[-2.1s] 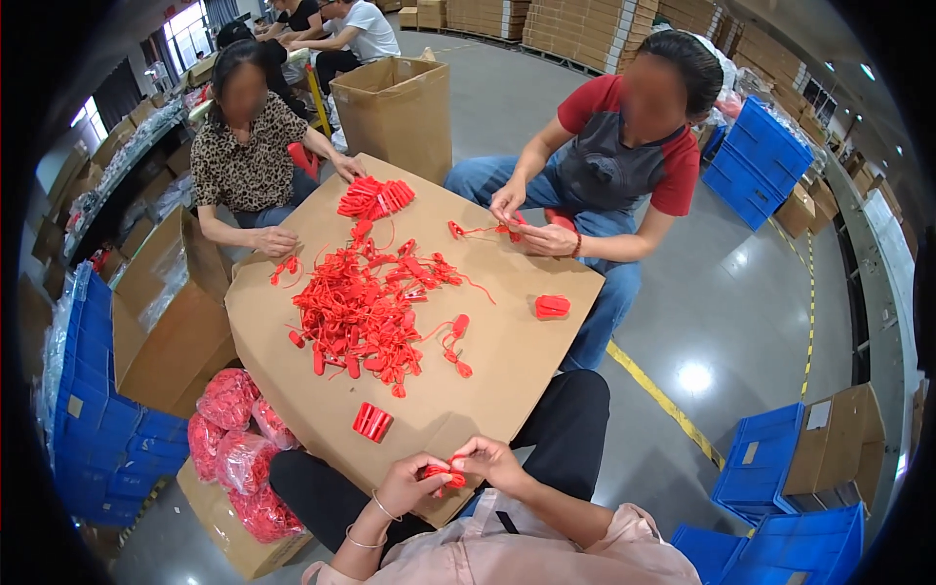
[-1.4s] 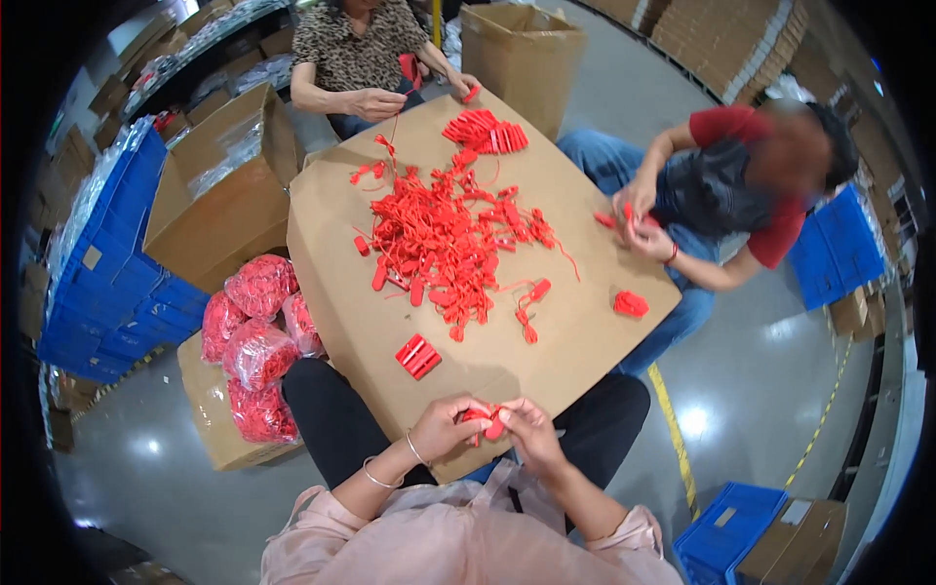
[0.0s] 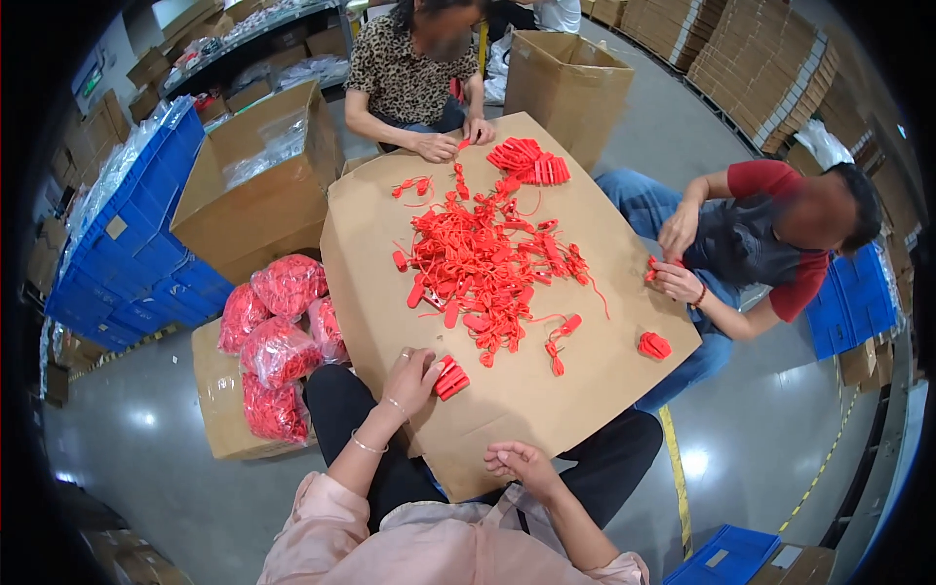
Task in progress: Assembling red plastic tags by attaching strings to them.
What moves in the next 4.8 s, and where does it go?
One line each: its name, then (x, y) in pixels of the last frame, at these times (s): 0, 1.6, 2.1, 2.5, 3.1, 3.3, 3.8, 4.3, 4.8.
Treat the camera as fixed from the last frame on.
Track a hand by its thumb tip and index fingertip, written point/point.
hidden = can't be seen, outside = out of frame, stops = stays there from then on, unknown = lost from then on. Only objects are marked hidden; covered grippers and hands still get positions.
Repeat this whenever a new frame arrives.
red string with plastic end pieces: (559, 342) (538, 373) (536, 379) (538, 389) (536, 391) (540, 389) (537, 384) (522, 401) (516, 403)
flat red plastic tag: hidden (424, 345) (470, 401) (484, 429) (487, 439) (489, 438) (489, 431) stops
left hand: (436, 367)/(431, 357) (436, 338)/(425, 340) (480, 409)/(483, 395) (482, 436)/(495, 419) (486, 443)/(501, 431) (493, 441)/(507, 431) (490, 436)/(503, 420) (494, 431)/(503, 412) (501, 403)/(508, 406)
right hand: (503, 454)/(492, 449) (488, 428)/(493, 426) (515, 435)/(513, 433) (514, 440)/(515, 436) (506, 447)/(509, 442) (504, 446)/(507, 442) (493, 447)/(496, 442) (489, 459)/(494, 455) (512, 413)/(517, 413)

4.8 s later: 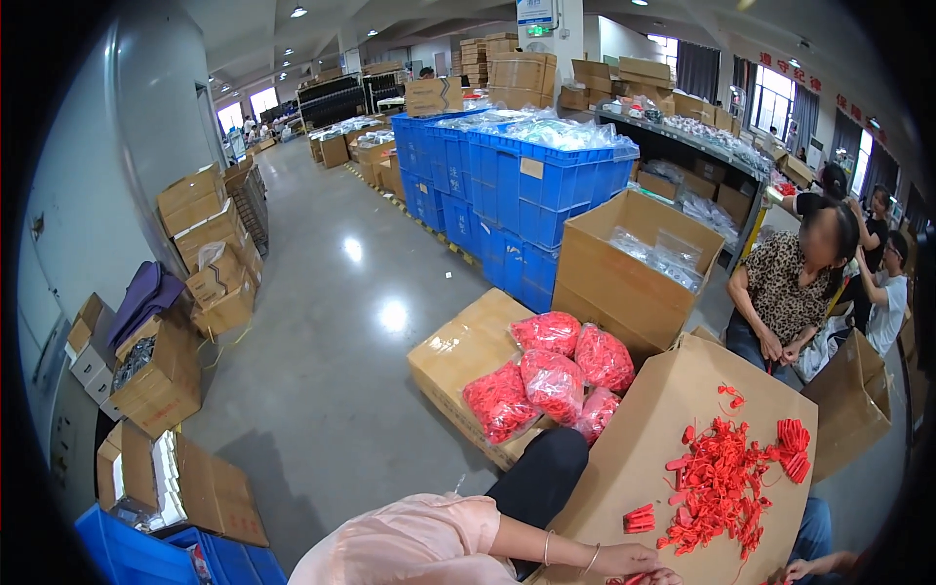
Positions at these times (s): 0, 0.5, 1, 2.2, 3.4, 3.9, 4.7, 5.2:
red string with plastic end pieces: (653, 577) (642, 575) hidden (602, 584) (599, 583) (600, 582) (595, 581) outside
flat red plastic tag: (632, 579) (589, 570) (588, 578) (634, 575) (618, 578) (614, 580) (604, 578) (578, 577)
left hand: (655, 568)/(648, 574) (630, 570)/(622, 574) (616, 579)/(612, 584) (628, 572)/(624, 575) (620, 573)/(620, 572) (622, 577)/(623, 578) (623, 572)/(613, 578) outside
right hand: (665, 577)/(665, 580) outside (636, 581)/(640, 575) outside/(631, 581) (626, 582)/(631, 584) (623, 583)/(626, 578) outside/(618, 583) outside

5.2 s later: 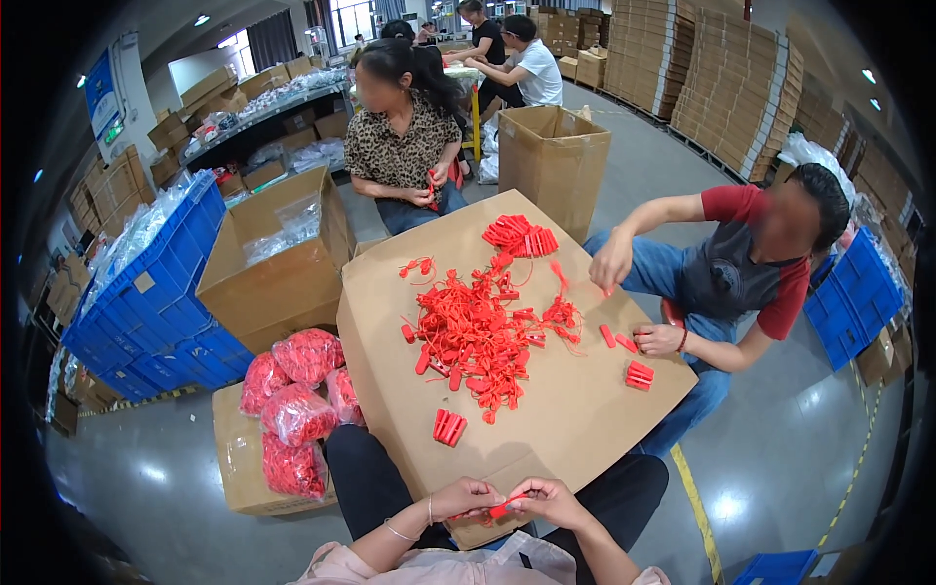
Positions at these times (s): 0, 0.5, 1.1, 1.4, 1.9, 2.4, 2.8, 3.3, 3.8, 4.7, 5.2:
red string with plastic end pieces: (494, 510) (496, 517) (500, 480) (501, 466) (505, 474) (498, 472) (513, 476) (511, 493) (504, 490) (519, 489) (546, 76)
flat red plastic tag: (471, 510) (470, 515) (484, 473) (497, 457) (501, 463) (483, 449) (486, 472) (490, 491) (486, 486) (516, 486) (546, 76)
left hand: (497, 497)/(500, 506) (496, 503)/(497, 511) (489, 473)/(496, 468) (500, 457)/(500, 457) (500, 462)/(502, 454) (482, 450)/(484, 445) (492, 478)/(495, 474) (496, 501)/(501, 499) (491, 491)/(492, 489) (483, 478)/(489, 473) (454, 472)/(462, 473)
right hand: (515, 501)/(511, 498) (521, 513)/(517, 507) (535, 471)/(536, 466) (520, 467)/(519, 459) (520, 470)/(519, 462) (505, 486)/(510, 476) (535, 465)/(534, 453) (522, 474)/(523, 465) (514, 482)/(514, 474) (530, 484)/(519, 487) (504, 214)/(502, 212)

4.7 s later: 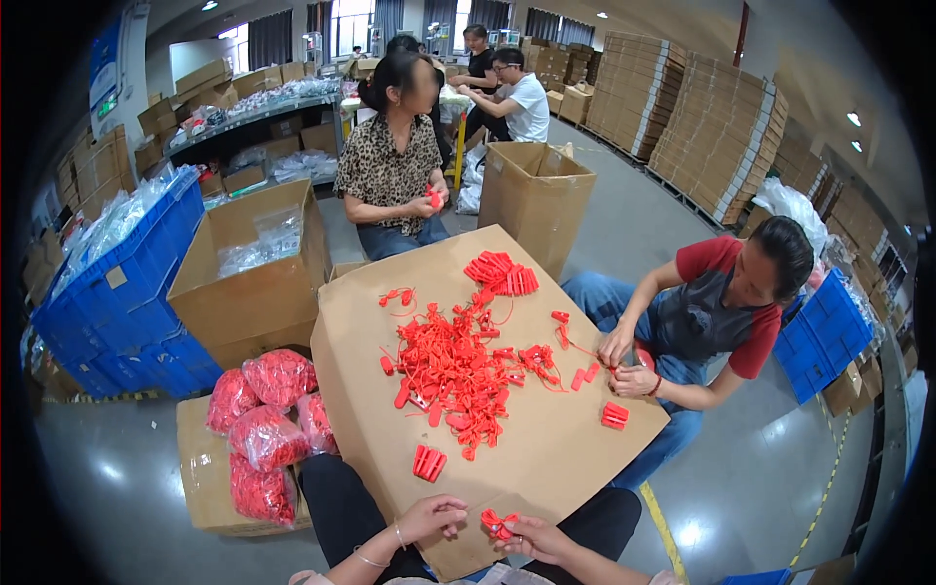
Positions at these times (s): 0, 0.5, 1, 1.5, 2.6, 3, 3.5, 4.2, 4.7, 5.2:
red string with plastic end pieces: (499, 526) (555, 123) hidden hidden hidden hidden hidden hidden hidden hidden
flat red plastic tag: (496, 524) (555, 123) hidden hidden hidden hidden hidden hidden hidden hidden
red string with plastic end pieces: hidden hidden hidden hidden hidden hidden (494, 450) (562, 378) (546, 422) (510, 470)
flat red plastic tag: hidden hidden hidden hidden (425, 459) (423, 454) (419, 451) (415, 447) (462, 456) (426, 491)
tangled bunch of red strings: hidden hidden hidden hidden (480, 429) (509, 457) (489, 464) (511, 455) stops
left hand: (463, 516)/(468, 510) (433, 509)/(440, 510) (418, 457)/(415, 447) (403, 445)/(398, 449) (423, 455)/(413, 457) (429, 454)/(422, 450) (430, 452)/(423, 451) (422, 448)/(417, 446) (477, 451)/(483, 448) (444, 493)/(450, 496)
right hand: (509, 521)/(498, 524) (498, 258)/(495, 256) (532, 528)/(518, 524) (842, 428)/(840, 424) (492, 430)/(499, 430) (541, 467)/(547, 468) (498, 456)/(500, 447) (569, 369)/(561, 375) (551, 410)/(540, 408) (542, 463)/(531, 462)

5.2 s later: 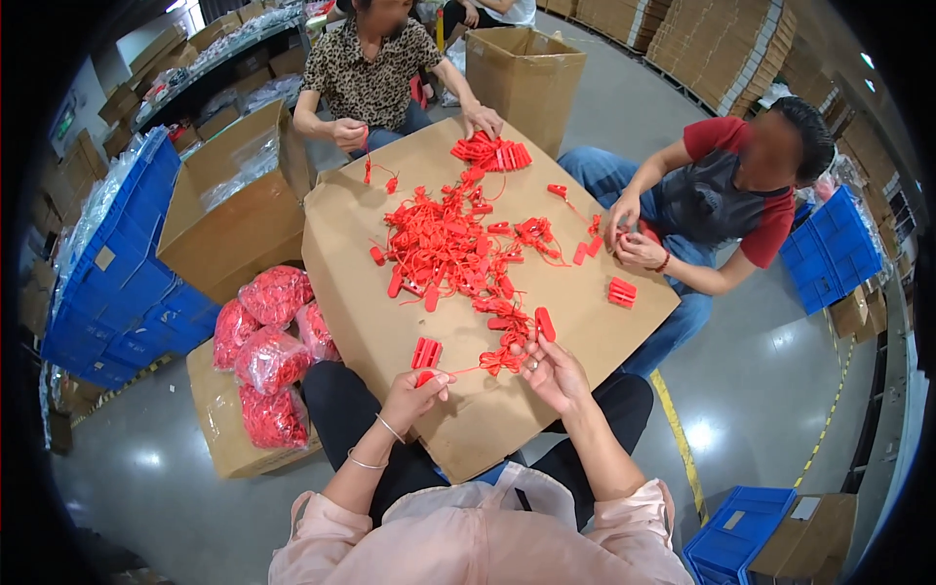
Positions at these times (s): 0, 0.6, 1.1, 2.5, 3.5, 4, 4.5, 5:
red string with plastic end pieces: (512, 348) (506, 393) hidden (493, 381) (493, 385) (490, 386) (488, 396) (485, 407)
flat red plastic tag: (426, 379) (451, 401) (433, 393) (468, 401) (471, 403) (470, 403) (472, 391) (489, 391)
left hand: (444, 379)/(451, 382) (468, 400)/(465, 405) (450, 394)/(449, 403) (467, 412)/(478, 394) (472, 414)/(483, 397) (476, 406)/(487, 398) (470, 402)/(481, 386) (484, 385)/(491, 374)
right hand: (545, 339)/(534, 338) (478, 407)/(479, 382) (476, 402)/(476, 398) (489, 407)/(492, 402) (489, 407)/(492, 402) (487, 410)/(487, 404) (478, 417)/(488, 409) (514, 372)/(510, 375)

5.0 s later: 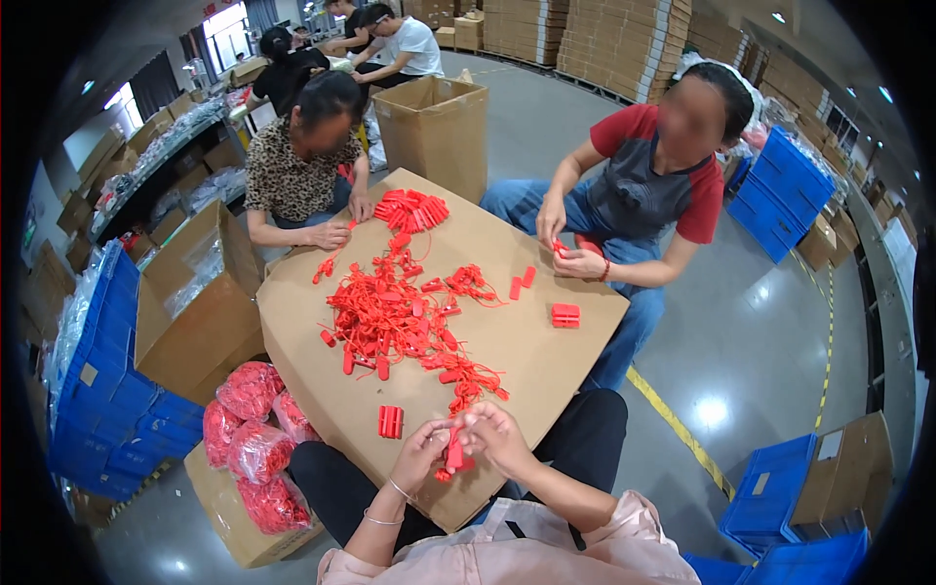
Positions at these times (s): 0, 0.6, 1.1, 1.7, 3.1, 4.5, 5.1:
flat red plastic tag: (452, 442) (444, 458) (444, 462) (448, 471) (444, 451) (465, 464) (458, 465)
left hand: (447, 437)/(453, 425) (448, 449)/(448, 454) (444, 447)/(454, 448) (452, 451)/(460, 450) (433, 441)/(448, 438) (463, 454)/(463, 449) (456, 454)/(456, 454)
right hand: (469, 420)/(466, 423) (488, 413)/(482, 410) (466, 464)/(462, 458) (461, 467)/(458, 462) (458, 455)/(455, 445) (470, 448)/(470, 447) (464, 446)/(461, 444)

